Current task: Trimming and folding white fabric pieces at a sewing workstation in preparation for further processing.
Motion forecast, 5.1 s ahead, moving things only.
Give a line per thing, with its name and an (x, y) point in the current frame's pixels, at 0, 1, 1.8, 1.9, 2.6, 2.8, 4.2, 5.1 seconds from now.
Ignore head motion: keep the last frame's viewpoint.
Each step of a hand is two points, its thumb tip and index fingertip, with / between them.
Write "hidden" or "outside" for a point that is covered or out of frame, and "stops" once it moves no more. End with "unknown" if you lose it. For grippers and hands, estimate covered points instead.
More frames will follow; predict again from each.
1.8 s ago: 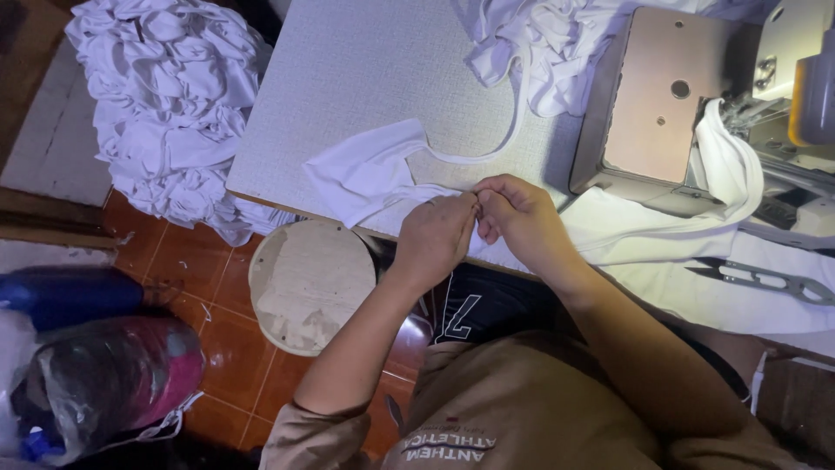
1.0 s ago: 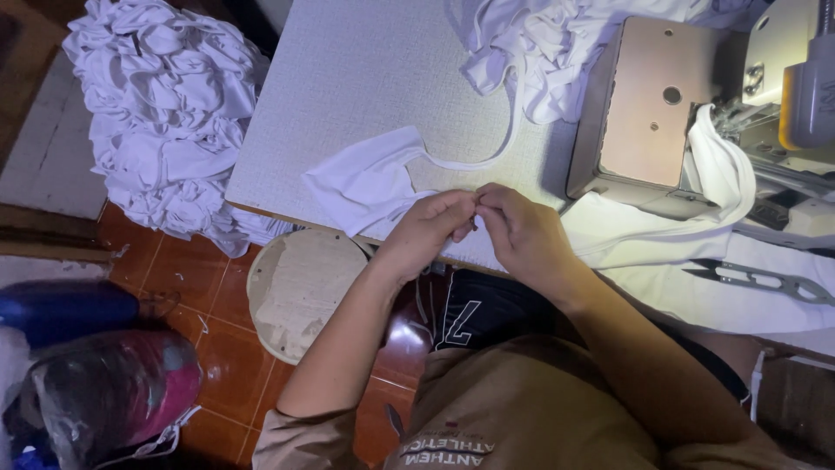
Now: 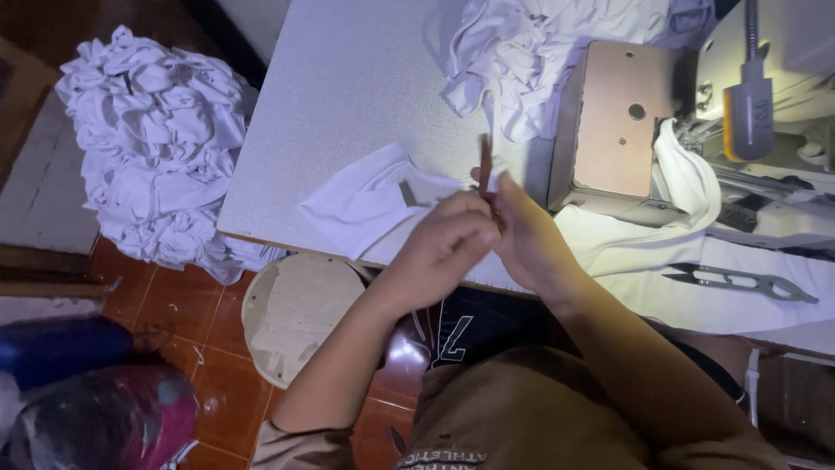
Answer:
bundle of white sewn pieces with straps: (515, 78) (458, 41) (487, 13) (482, 18) (480, 55) (478, 55) (326, 144) (171, 131)
reddish-brown fabric tie strip: (485, 176) (492, 186) hidden hidden (417, 153) (416, 154) hidden (300, 80)
left hand: (493, 230)/(495, 246) (441, 62)/(408, 16) (635, 5)/outside (656, 27)/outside outside (429, 36)/(436, 28) (328, 177)/(272, 121) (189, 174)/(158, 142)
right hand: (501, 177)/(468, 192) (489, 189)/(486, 178) (448, 154)/(441, 116) (449, 161)/(443, 123) (454, 148)/(441, 131) (452, 151)/(440, 133) (351, 127)/(342, 95) (247, 9)/(259, 15)

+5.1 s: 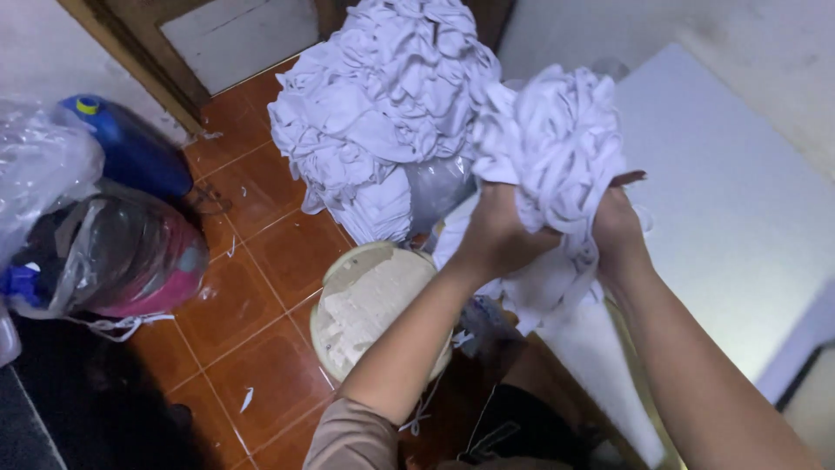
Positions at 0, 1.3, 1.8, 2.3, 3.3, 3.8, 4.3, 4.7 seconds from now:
bundle of white sewn pieces with straps: (548, 163) (410, 53) (422, 10) outside stops
reddish-brown fabric tie strip: (628, 178) hidden (474, 8) hidden hidden hidden hidden hidden
left hand: (559, 225)/(536, 167) (421, 49)/(402, 42) (433, 34)/(385, 23) (402, 324)/(386, 303) (431, 332)/(408, 311) outside outside outside

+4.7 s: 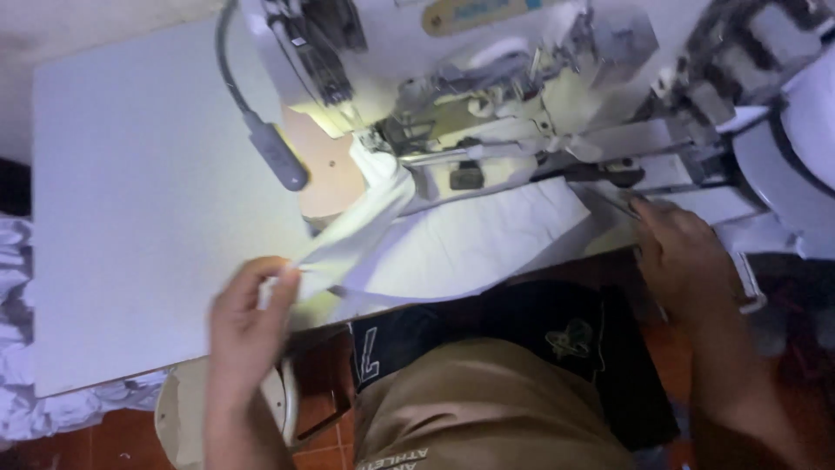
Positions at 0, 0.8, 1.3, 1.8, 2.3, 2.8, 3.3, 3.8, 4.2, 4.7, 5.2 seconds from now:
white curved fabric panel: (365, 215) (305, 106) stops
white curved fabric panel: (463, 242) (463, 242) (365, 281) (371, 267) (428, 252) (390, 243) (359, 253) (361, 244) (354, 244) (361, 237) (354, 236)
left hand: (291, 274)/(295, 275) (283, 239)/(290, 242) (297, 275)/(307, 275) (358, 219)/(356, 188) (330, 282)/(337, 284) (337, 274)/(341, 272) (311, 275)/(311, 280) (325, 267)/(330, 271) (321, 268)/(327, 273) stops
right hand: (646, 233)/(637, 200) (389, 282)/(390, 279) (328, 280)/(334, 278) (312, 274)/(332, 286) (348, 258)/(352, 266) (341, 256)/(344, 265) (348, 255)/(345, 265) (338, 258)/(339, 269) (337, 261)/(333, 260) (345, 256)/(336, 251) (338, 266)/(329, 249)

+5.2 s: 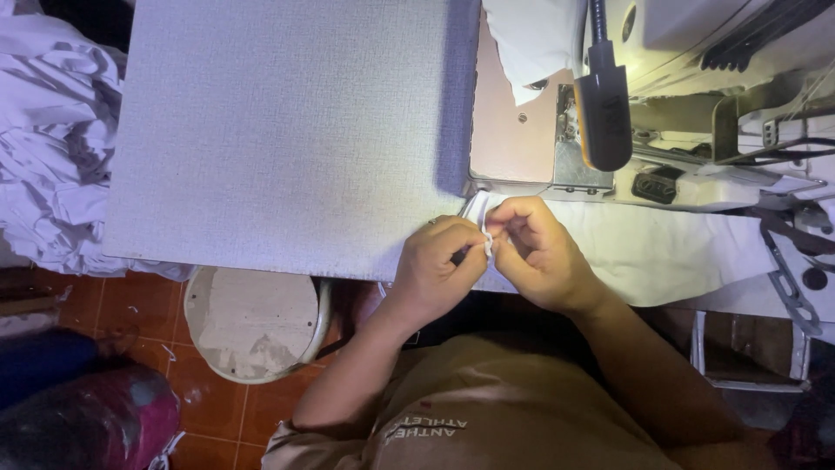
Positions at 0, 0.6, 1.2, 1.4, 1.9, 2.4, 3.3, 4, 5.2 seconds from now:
white curved fabric panel: (620, 248) (617, 248) (630, 252) (643, 253) (628, 254) (706, 302) (573, 245) (562, 222) (577, 225)
left hand: (481, 244)/(483, 254) (465, 237)/(466, 249) (480, 217)/(492, 230) (507, 220)/(498, 209) (500, 213)/(509, 216) (642, 378)/(651, 378) (607, 175)/(589, 156) (619, 213)/(593, 163) (641, 227)/(609, 150)
right hand: (494, 243)/(496, 223) (502, 234)/(505, 219) (512, 227)/(521, 214) (546, 268)/(532, 265) (648, 250)/(650, 247) (758, 274)/(724, 248) (597, 288)/(611, 273) (570, 242)/(595, 223) (566, 291)/(530, 286)

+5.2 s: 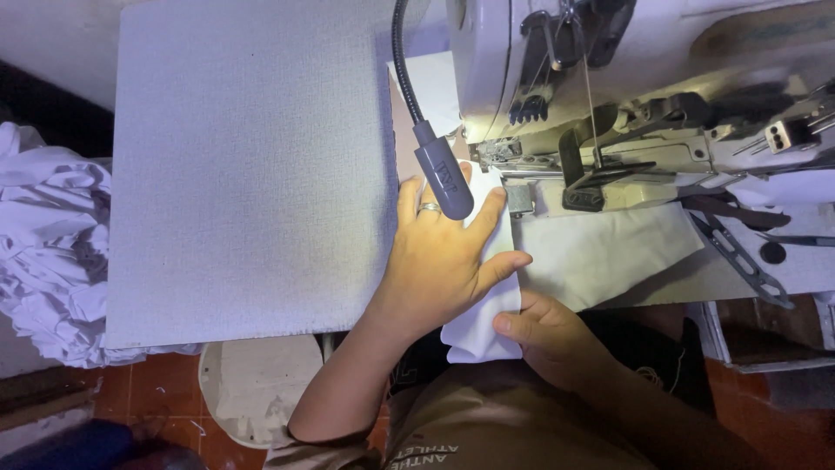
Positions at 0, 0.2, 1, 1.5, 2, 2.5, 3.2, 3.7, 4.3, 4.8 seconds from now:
white curved fabric panel: (489, 261) (493, 261) (490, 275) (477, 256) (460, 217) (451, 191) (445, 197) (452, 195) (459, 186) (434, 129)
left hand: (531, 258)/(496, 192) (530, 249)/(498, 186) (477, 216)/(477, 185) (442, 194)/(464, 168) (438, 125)/(455, 61) (454, 272)/(495, 233) (462, 271)/(507, 248) (462, 280)/(490, 258) (483, 219)/(450, 165) (457, 144)/(436, 92)
right hand: (497, 322)/(470, 321) (500, 326)/(472, 312) (503, 326)/(482, 319) (498, 316)/(489, 328) (485, 256)/(468, 239) (493, 266)/(485, 271) (513, 280)/(524, 258) (522, 314)/(506, 302) (507, 287)/(499, 277) (519, 212)/(519, 240)

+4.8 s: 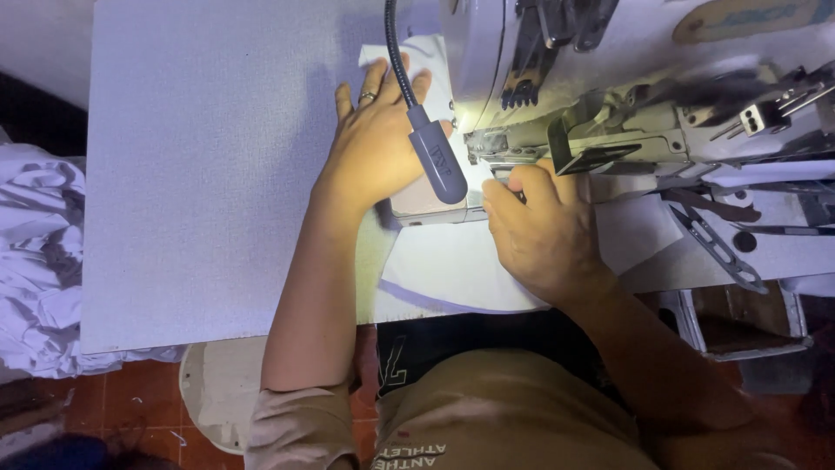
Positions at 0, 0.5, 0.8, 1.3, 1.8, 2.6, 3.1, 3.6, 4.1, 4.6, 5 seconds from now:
white curved fabric panel: (424, 111) (435, 80) (418, 82) stops
white curved fabric panel: (502, 261) (502, 261) (535, 258) (527, 268) (521, 270) (568, 274) (619, 313) (661, 345) (473, 264) (490, 249) (489, 274)
left hand: (447, 126)/(425, 75) (414, 80)/(411, 51) (355, 143)/(347, 123) (421, 291)/(408, 287) (386, 251)/(408, 273) (490, 300)/(493, 307) (606, 355)/(599, 263) (438, 380)/(442, 370) (464, 180)/(417, 129) (502, 241)/(472, 200) (514, 232)/(479, 178)
right hand: (509, 190)/(510, 217) (443, 292)/(440, 292) (422, 286)/(420, 283) (442, 274)/(434, 282) (441, 279)/(428, 277) (488, 342)/(522, 279) unknown

